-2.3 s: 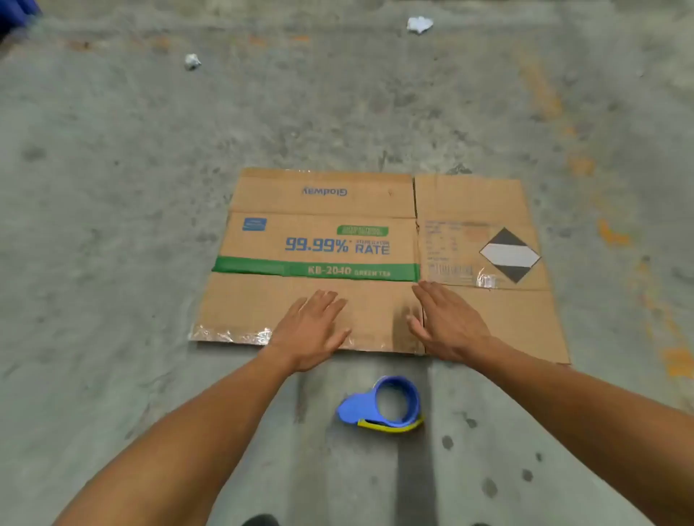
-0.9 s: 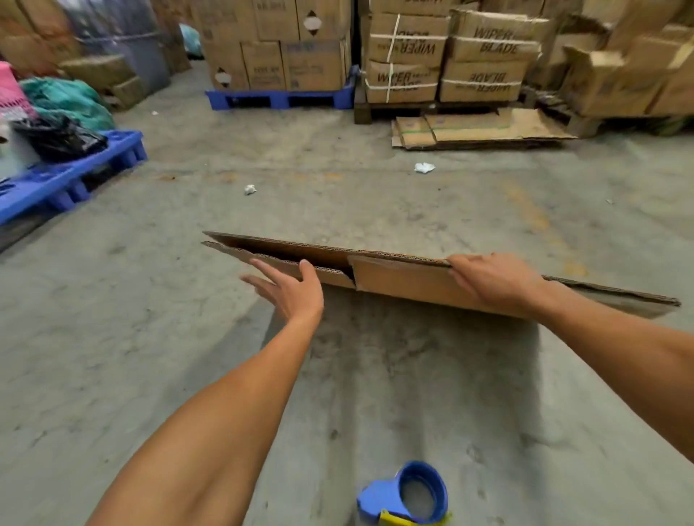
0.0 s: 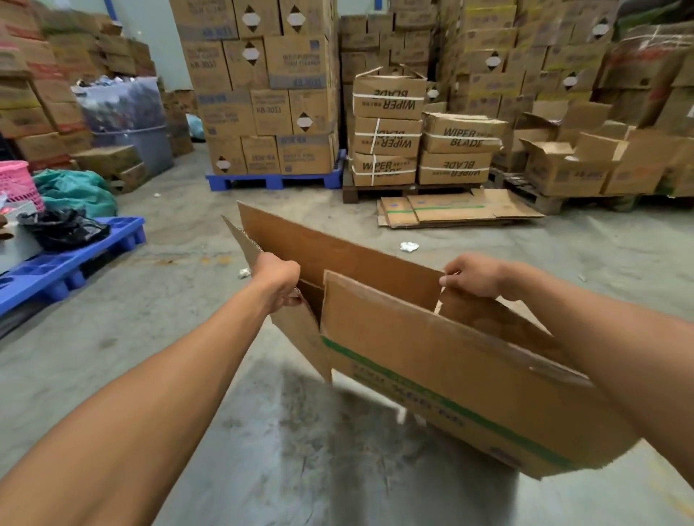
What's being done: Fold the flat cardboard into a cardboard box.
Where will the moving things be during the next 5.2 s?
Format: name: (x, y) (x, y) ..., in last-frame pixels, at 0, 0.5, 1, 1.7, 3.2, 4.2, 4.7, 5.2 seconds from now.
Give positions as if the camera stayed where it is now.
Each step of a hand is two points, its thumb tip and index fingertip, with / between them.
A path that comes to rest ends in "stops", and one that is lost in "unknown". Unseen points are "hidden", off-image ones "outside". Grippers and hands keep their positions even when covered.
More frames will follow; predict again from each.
brown cardboard box with green stripe: (423, 352) (422, 376) (408, 383) (378, 387) (376, 392) (380, 396) (376, 405) (375, 410)
left hand: (286, 280)/(292, 272) (260, 302)/(274, 300) (257, 327)/(267, 293) (279, 323)/(280, 292) (326, 372)/(310, 355) (318, 405)/(302, 366) (317, 400)/(304, 362) (333, 443)/(363, 433)
right hand: (439, 280)/(440, 293) (496, 306)/(492, 272) (498, 304)/(494, 277) (499, 296)/(494, 272) (431, 345)/(437, 336) (437, 285)/(441, 245) (414, 359)/(427, 344) (409, 358)/(428, 341)

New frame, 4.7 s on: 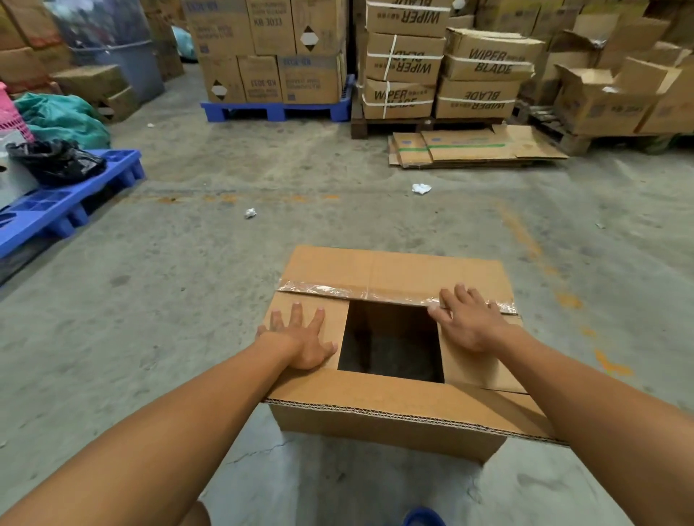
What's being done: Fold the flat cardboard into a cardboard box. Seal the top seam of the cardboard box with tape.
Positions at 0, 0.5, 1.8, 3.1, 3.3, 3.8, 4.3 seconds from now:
brown cardboard box with green stripe: (390, 347) (392, 352) (398, 375) (409, 390) stops
blue and yellow tape dispenser: (423, 517) (423, 517) (423, 517) outside outside outside (375, 494)
left hand: (335, 342)/(320, 306) (360, 386)/(386, 376) (308, 313)/(290, 297) (323, 333)/(314, 312) stops
right hand: (432, 306)/(444, 291) (426, 305)/(445, 288) (469, 312)/(487, 302) outside/(381, 524) outside/(377, 525) outside/(363, 487) (385, 523)/(342, 463)

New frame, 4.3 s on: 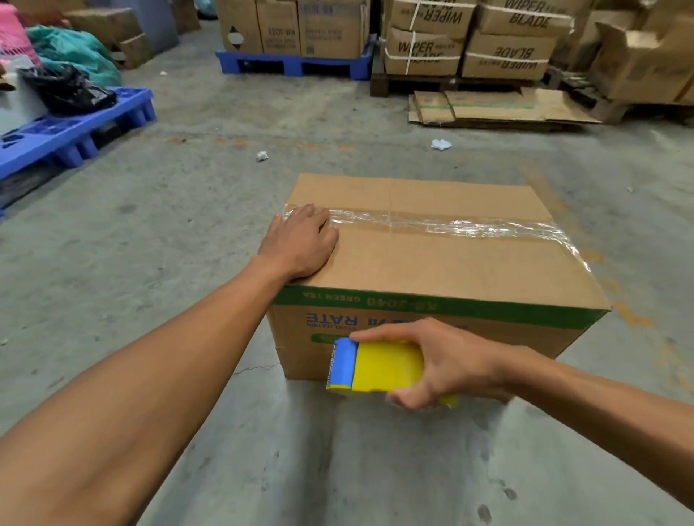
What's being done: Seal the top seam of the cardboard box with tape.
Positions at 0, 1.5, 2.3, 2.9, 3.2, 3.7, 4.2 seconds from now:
brown cardboard box with green stripe: (428, 282) (419, 290) (417, 292) (416, 294) (417, 294) (424, 288) (424, 288)
blue and yellow tape dispenser: (385, 367) (417, 212) (415, 215) (420, 227) (417, 220) (452, 212) (404, 192)
left hand: (333, 224)/(326, 209) (364, 207)/(382, 221) (358, 228)/(373, 227) (363, 225)/(373, 229) (357, 222)/(364, 228) (311, 182)/(316, 191) (272, 195)/(278, 198)
right hand: (395, 396)/(351, 339) (415, 199)/(399, 179) (404, 199)/(393, 179) (411, 206)/(392, 194) (403, 197)/(388, 191) (434, 188)/(414, 184) (379, 174)/(368, 173)

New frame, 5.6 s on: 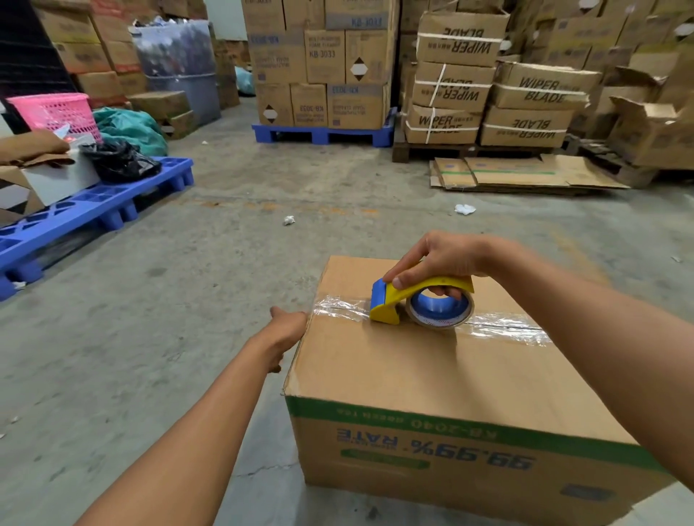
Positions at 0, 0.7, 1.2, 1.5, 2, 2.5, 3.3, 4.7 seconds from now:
blue and yellow tape dispenser: (425, 299) (424, 300) (478, 298) (521, 310) (520, 310) (543, 308) (611, 319) outside
left hand: (316, 315)/(272, 306) (341, 298)/(327, 266) (362, 309)/(353, 282) (373, 310)/(363, 281) (446, 324)/(445, 294) (449, 328)/(447, 294) (542, 334)/(527, 296) (558, 350)/(530, 308)
right hand: (395, 281)/(385, 279) (394, 281)/(382, 276) (448, 280)/(432, 276) (487, 293)/(468, 287) (488, 294)/(468, 287) (516, 294)/(488, 284) (575, 304)/(550, 295) (688, 315)/(655, 308)

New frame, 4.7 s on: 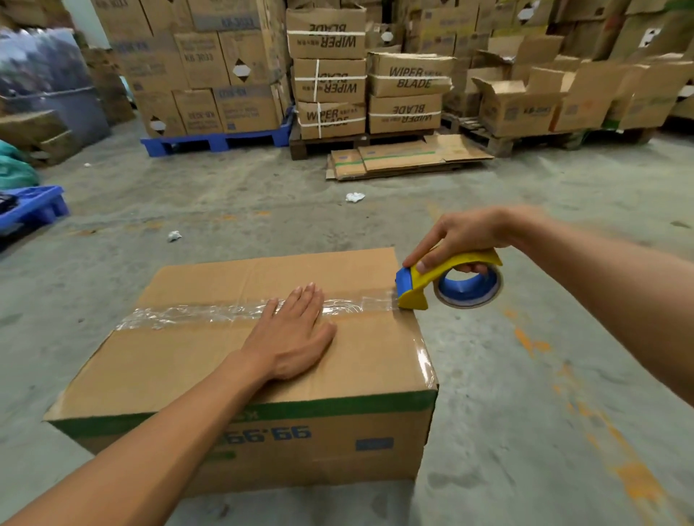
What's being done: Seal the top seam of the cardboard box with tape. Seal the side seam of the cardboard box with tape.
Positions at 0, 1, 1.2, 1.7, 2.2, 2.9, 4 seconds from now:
blue and yellow tape dispenser: (451, 278) (496, 281) (473, 304) (496, 338) (476, 318) (441, 289) (440, 270)
left hand: (331, 319)/(319, 285) (424, 320)/(394, 278) (426, 319)/(407, 279) (438, 317)/(417, 302) (426, 303)/(414, 314) (362, 323)/(347, 288) (397, 260)/(402, 264)
right hand: (420, 267)/(407, 265) (466, 270)/(449, 267) (446, 307)/(439, 302) (457, 329)/(452, 322) (453, 284)/(456, 280) (424, 254)/(435, 245) (431, 238)/(425, 217)

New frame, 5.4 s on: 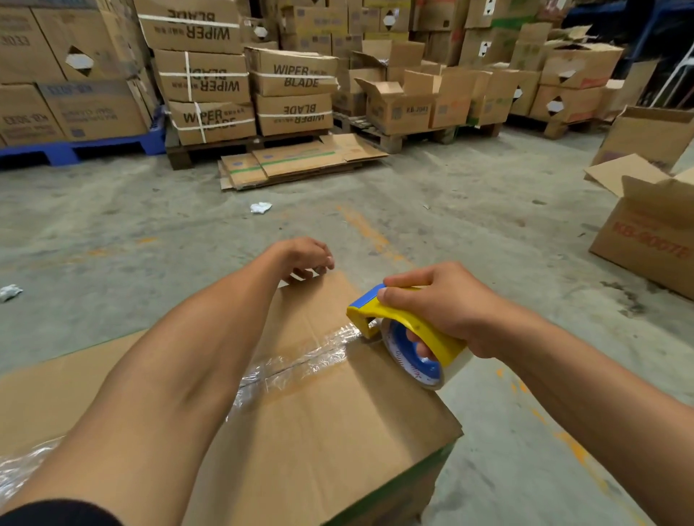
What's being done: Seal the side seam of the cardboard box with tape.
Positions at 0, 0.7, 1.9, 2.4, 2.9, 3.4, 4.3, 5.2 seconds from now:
blue and yellow tape dispenser: (409, 335) (408, 338) (400, 339) (475, 437) (464, 425) (523, 525) outside outside
left hand: (330, 264)/(331, 268) (333, 266)/(302, 235) (348, 319)/(369, 292) (342, 322)/(368, 295) (377, 388)/(410, 349) (386, 395)/(414, 356) (465, 444)/(417, 367) (465, 428)/(455, 432)
right hand: (381, 290)/(382, 279) (374, 292)/(379, 285) (366, 300)/(380, 304) (438, 370)/(437, 359) (436, 366)/(433, 367) (495, 461)/(484, 418) outside outside

